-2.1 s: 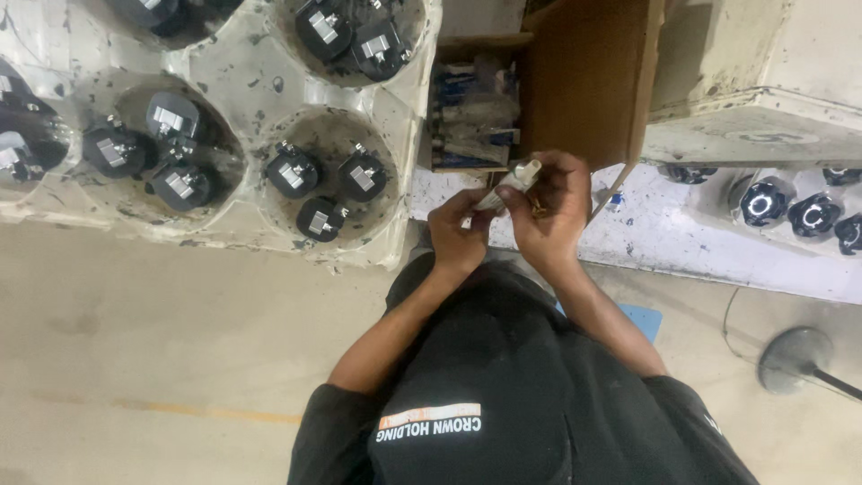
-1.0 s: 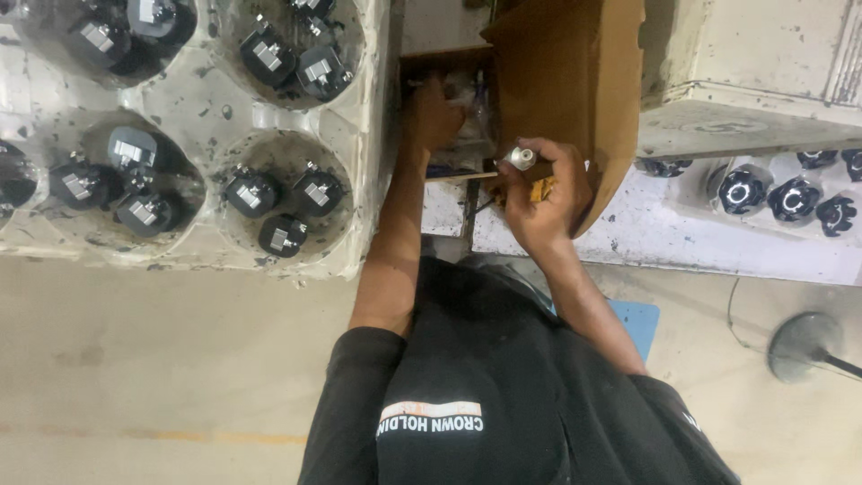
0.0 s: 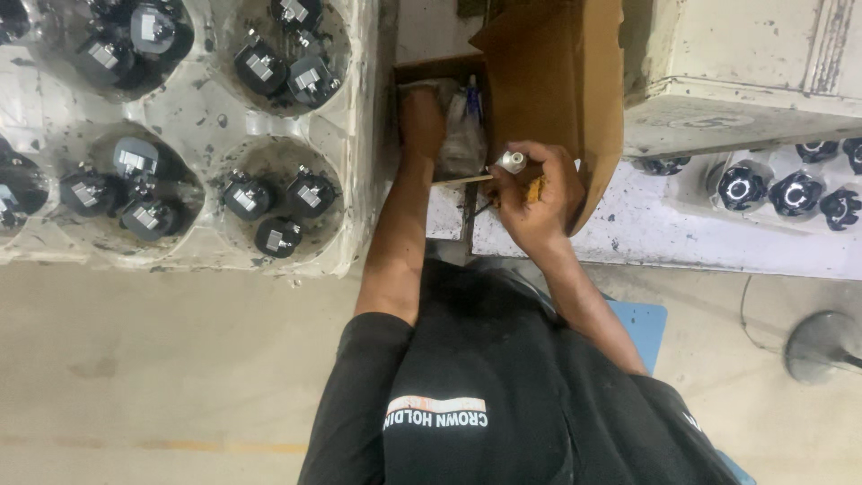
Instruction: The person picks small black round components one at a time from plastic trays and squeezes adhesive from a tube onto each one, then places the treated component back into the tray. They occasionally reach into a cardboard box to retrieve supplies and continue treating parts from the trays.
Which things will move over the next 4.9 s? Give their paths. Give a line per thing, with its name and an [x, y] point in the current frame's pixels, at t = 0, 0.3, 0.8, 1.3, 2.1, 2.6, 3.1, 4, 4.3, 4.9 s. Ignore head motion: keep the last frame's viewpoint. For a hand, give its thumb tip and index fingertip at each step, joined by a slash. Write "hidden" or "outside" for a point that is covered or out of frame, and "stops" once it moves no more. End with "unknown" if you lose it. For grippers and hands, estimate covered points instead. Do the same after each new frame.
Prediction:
brown cardboard box with hinged lid: [501, 108] [501, 108] [501, 108] [492, 102] [510, 110] [510, 110] [555, 114] [496, 112] [501, 107] [488, 113]
full blue and white adhesive tube: [512, 163] [510, 164] [510, 164] [493, 198] [466, 255] [564, 255] [619, 223] stops
small clear plastic bag: [461, 132] [464, 135] [459, 128] [454, 119] [458, 121] [458, 121] [458, 121] [459, 110] [455, 127] [440, 172]
small white tube cap: [516, 159] [516, 159] [517, 157] [486, 194] [438, 251] [566, 230] hidden hidden hidden hidden
left hand: [437, 89]/[441, 91] [449, 98]/[439, 93] [436, 81]/[434, 81] [432, 142]/[424, 98] [472, 265]/[451, 232] [450, 229]/[429, 203] [546, 270]/[525, 201] [452, 90]/[440, 73] [437, 142]/[434, 120] [436, 198]/[425, 178]
right hand: [499, 167]/[517, 149] [498, 167]/[516, 149] [496, 165]/[516, 147] [480, 160]/[495, 108] [464, 268]/[461, 247] [549, 270]/[548, 267] [528, 252]/[538, 230] [442, 218]/[483, 175] [450, 207]/[494, 162] [447, 196]/[451, 194]

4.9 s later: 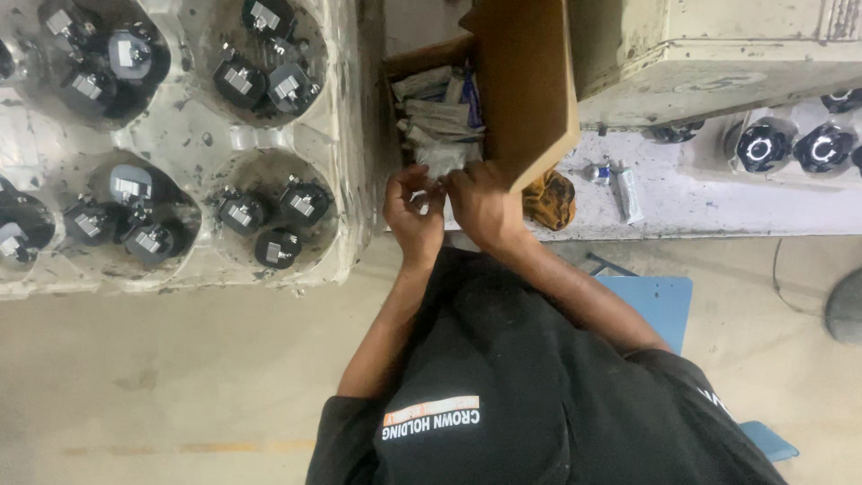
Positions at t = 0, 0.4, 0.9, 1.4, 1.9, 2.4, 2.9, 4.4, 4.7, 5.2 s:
brown cardboard box with hinged lid: [478, 97] [480, 93] [489, 76] [496, 74] [480, 105] [426, 136] stops
small clear plastic bag: [439, 162] [430, 160] [423, 142] [419, 93] [430, 95] hidden hidden hidden hidden hidden
clear plastic nozzle: hidden hidden hidden hidden [433, 227] [439, 228] [444, 229] [453, 229] stops
left hand: [439, 188]/[425, 170] [425, 191]/[417, 166] [421, 158]/[407, 132] [425, 135]/[391, 89] [428, 213]/[430, 199] [439, 175]/[435, 166] [462, 218]/[461, 209] [448, 224]/[445, 218] stops
right hand: [449, 186]/[453, 183] [437, 182]/[439, 175] [445, 164]/[437, 155] [439, 153]/[440, 139] [440, 219]/[441, 208] [479, 199]/[486, 191] [550, 168]/[552, 157] [462, 219]/[458, 209] [464, 226]/[458, 216] [465, 227]/[460, 218]

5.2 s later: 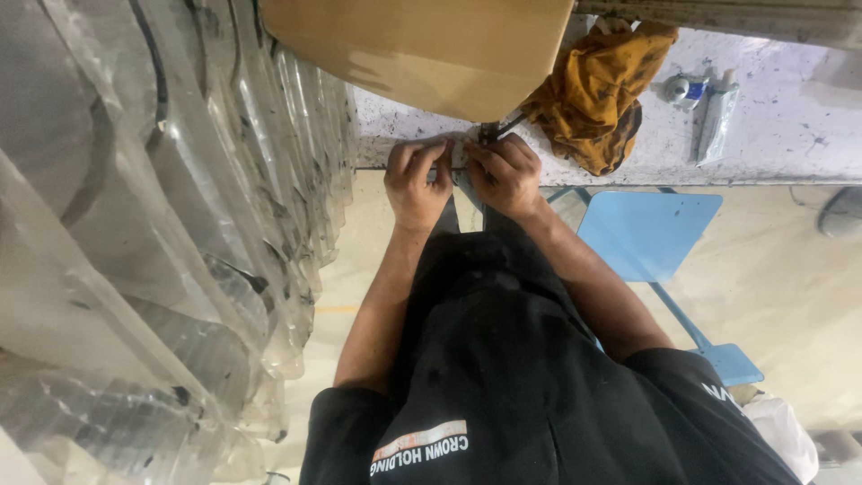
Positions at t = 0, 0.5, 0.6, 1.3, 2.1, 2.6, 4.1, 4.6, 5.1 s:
full blue and white adhesive tube: [717, 123] [717, 123] [717, 123] [717, 123] [717, 123] [717, 123] [717, 123] [717, 123] [692, 105]
clear plastic nozzle: [455, 151] [456, 150] [455, 150] [454, 152] [454, 153] [456, 151] [449, 168] [483, 177] [592, 151]
thin dark cutter blade: [510, 125] [511, 126] [511, 126] [508, 125] [513, 124] [511, 123] [469, 112] [633, 110] hidden
left hand: [446, 143]/[445, 139] [447, 143]/[445, 139] [448, 143]/[445, 141] [446, 144]/[445, 142] [444, 145]/[443, 145] [446, 146]/[445, 144] [445, 169]/[448, 164] [489, 175]/[487, 164] [603, 142]/[601, 152]
right hand: [468, 150]/[462, 140] [468, 150]/[462, 141] [470, 152]/[463, 142] [471, 155]/[466, 149] [468, 148]/[463, 144] [474, 153]/[467, 145] [459, 122]/[456, 111] [624, 127]/[637, 109] [672, 105]/[711, 83]

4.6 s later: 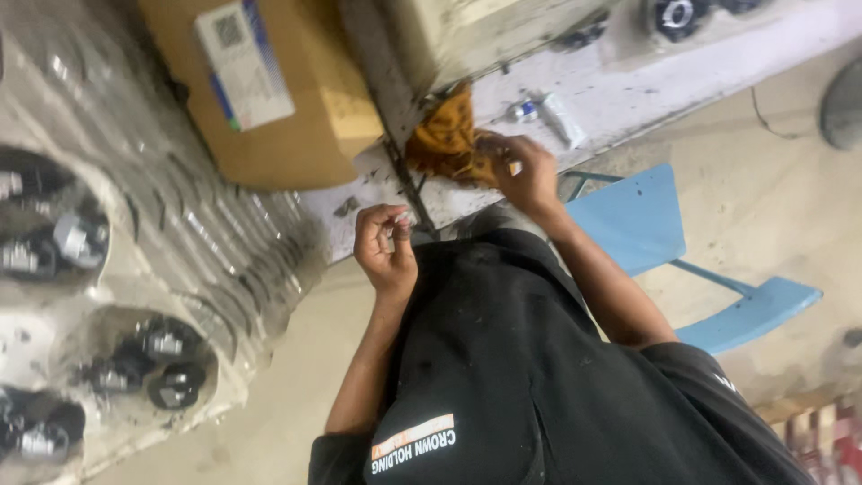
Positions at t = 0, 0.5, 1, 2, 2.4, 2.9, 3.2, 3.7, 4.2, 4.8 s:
full blue and white adhesive tube: [562, 121] [549, 119] [626, 126] [647, 198] [604, 213] [603, 212] [618, 168] [630, 167] [658, 179] [695, 161]
clear plastic nozzle: [403, 220] [468, 173] hidden hidden hidden hidden hidden hidden [590, 191] [658, 165]
small white tube cap: hidden hidden hidden [615, 208] [578, 225] [568, 229] hidden hidden hidden hidden
left hand: [404, 216]/[401, 211] [469, 165]/[476, 172] [615, 116]/[619, 108] [618, 208]/[622, 206] [578, 210]/[572, 216] [569, 222]/[566, 226] [480, 197]/[478, 200] [445, 188]/[447, 176] [597, 191]/[581, 182] [668, 167]/[657, 158]
right hand: [491, 152]/[488, 138] [538, 126]/[552, 102] [632, 116]/[604, 135] [642, 197]/[638, 208] [612, 221]/[607, 202] [604, 218]/[596, 205] [611, 176]/[610, 160] [622, 174]/[622, 163] [646, 190]/[650, 166] [672, 172]/[686, 145]

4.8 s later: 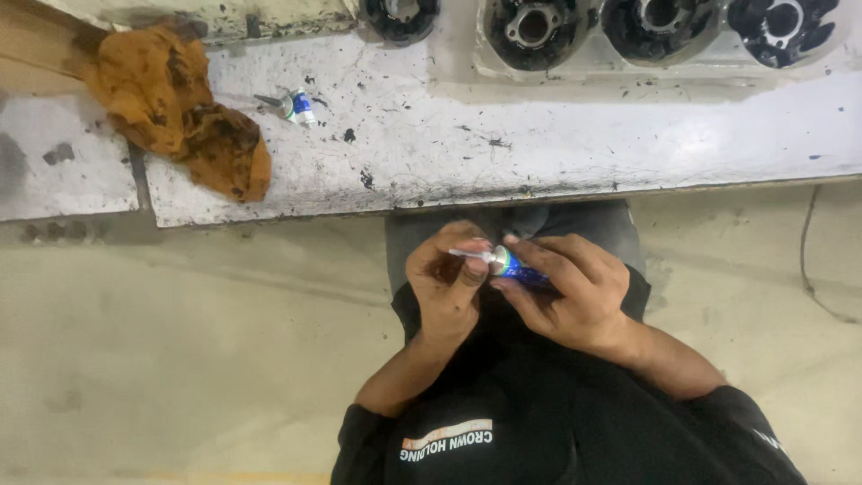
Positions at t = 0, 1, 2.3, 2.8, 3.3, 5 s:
full blue and white adhesive tube: [520, 268] [456, 269] [435, 248] [427, 264] [425, 267] [429, 257]
clear plastic nozzle: [470, 255] [398, 246] hidden hidden hidden hidden
left hand: [480, 262]/[477, 245] [403, 246]/[381, 214] [411, 216]/[388, 205] [399, 237]/[377, 226] [395, 237]/[370, 231] [398, 228]/[376, 216]
right hand: [496, 275]/[513, 238] [446, 242]/[438, 246] unknown

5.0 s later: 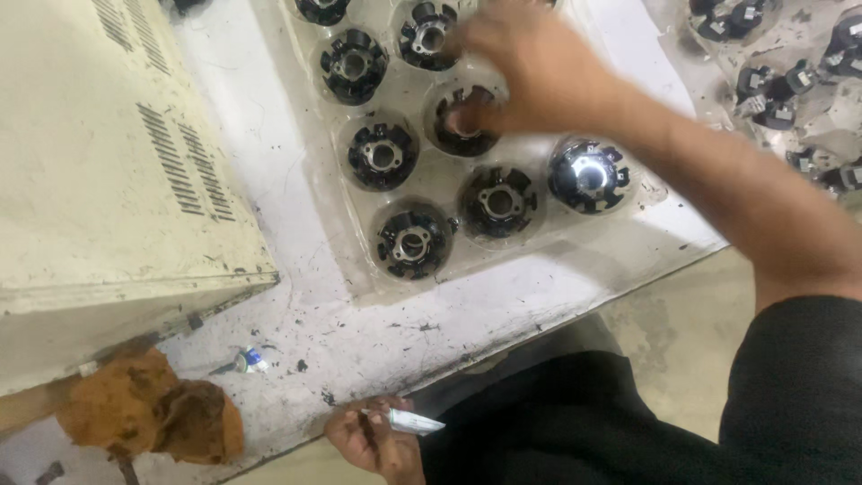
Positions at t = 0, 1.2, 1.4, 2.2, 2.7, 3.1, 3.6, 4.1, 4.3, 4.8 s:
full blue and white adhesive tube: [414, 423] [447, 440] [404, 360] [278, 325] stops
crumpled adhesive tube with grey nozzle: [250, 361] [250, 361] [250, 361] [380, 360] [577, 308] [673, 153] [642, 126] [636, 195] [634, 204] [633, 351]
clear plastic nozzle: hidden [403, 452] [345, 365] [225, 357] [225, 357] [225, 357] hidden hidden hidden hidden
black round stator: [412, 241] [412, 241] [412, 241] [412, 241] [412, 241] [416, 241] [415, 245] [415, 321] [415, 326] [429, 407]
clear plastic tray of stators: [458, 115] [458, 115] [458, 115] [458, 115] [458, 115] [460, 137] [454, 114] [429, 140] [432, 150] [448, 164]
left hand: [374, 410]/[350, 408] [409, 474]/[355, 455] [318, 401]/[267, 394] [387, 367]/[378, 360] [432, 239]/[412, 225] [441, 243]/[410, 242] [431, 249]/[405, 246] [431, 327]/[402, 321] [433, 330]/[402, 324] [424, 429]/[397, 382]
right hand: [461, 120]/[451, 58] [464, 421]/[452, 419] [422, 368]/[411, 357] [381, 364]/[372, 341] [571, 307]/[569, 285] [649, 145]/[668, 131] [629, 123]/[630, 109] [622, 192]/[621, 180] [617, 205]/[622, 191] [602, 348]/[617, 330]

